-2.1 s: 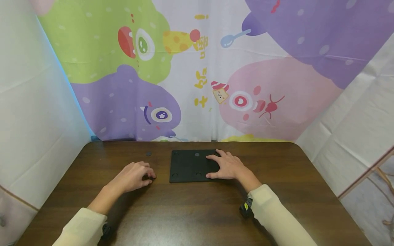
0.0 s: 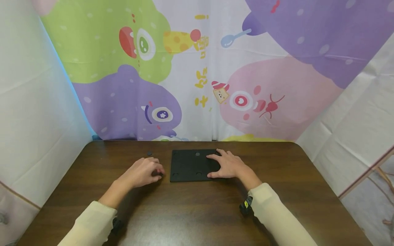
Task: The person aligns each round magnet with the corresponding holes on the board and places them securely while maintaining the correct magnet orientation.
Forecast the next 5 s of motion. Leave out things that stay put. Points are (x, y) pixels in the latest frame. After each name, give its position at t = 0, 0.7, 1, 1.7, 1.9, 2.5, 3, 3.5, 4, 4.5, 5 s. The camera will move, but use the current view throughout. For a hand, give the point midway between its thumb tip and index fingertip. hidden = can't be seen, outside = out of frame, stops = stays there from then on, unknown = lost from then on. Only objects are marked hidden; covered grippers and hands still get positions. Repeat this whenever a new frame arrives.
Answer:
small round gray magnet: (162, 175) (168, 174) (170, 174) (176, 173) (178, 173) (183, 172) (186, 172) (191, 172) (195, 172) (197, 173) (200, 174)
left hand: (162, 173) (167, 173) (169, 172) (175, 172) (176, 171) (182, 170) (185, 171) (189, 171) (192, 171) (195, 171) (198, 172)

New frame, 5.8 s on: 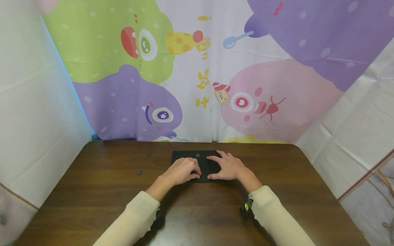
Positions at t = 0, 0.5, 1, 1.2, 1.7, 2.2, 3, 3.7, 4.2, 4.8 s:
left hand: (199, 174) (198, 174) (197, 173) (197, 172) (195, 171) (190, 170) (179, 170) (169, 169) (163, 167) (157, 167)

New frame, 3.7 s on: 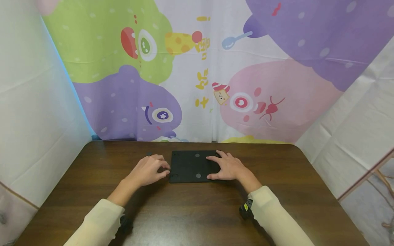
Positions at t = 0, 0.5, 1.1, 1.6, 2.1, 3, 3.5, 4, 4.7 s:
left hand: (169, 169) (163, 167) (157, 167) (150, 167) (146, 168) (143, 169) stops

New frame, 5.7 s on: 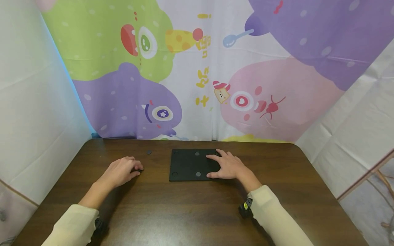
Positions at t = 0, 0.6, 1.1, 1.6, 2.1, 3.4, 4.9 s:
small round gray magnet: (140, 171) (140, 171) (141, 170) (144, 169) (149, 170) (161, 170) (175, 172)
left hand: (142, 170) (142, 171) (143, 168) (145, 168) (149, 168) (161, 169) (174, 170)

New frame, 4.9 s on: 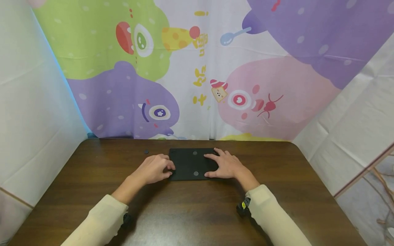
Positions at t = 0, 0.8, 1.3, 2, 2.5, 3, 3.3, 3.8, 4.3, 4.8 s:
left hand: (171, 170) (172, 172) (172, 172) (169, 164) (166, 161) (162, 156) (159, 155) (155, 154) (151, 151) (151, 150)

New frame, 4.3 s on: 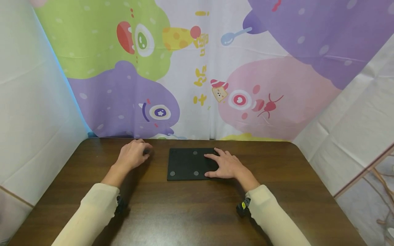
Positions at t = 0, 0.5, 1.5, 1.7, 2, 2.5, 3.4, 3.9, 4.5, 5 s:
small round gray magnet: hidden hidden (147, 152) (148, 152) (149, 153) (150, 153) (152, 151) (157, 151) (165, 150) (171, 150)
left hand: (151, 150) (151, 149) (150, 152) (150, 151) (150, 152) (150, 152) (153, 150) (157, 149) (165, 149) (171, 149)

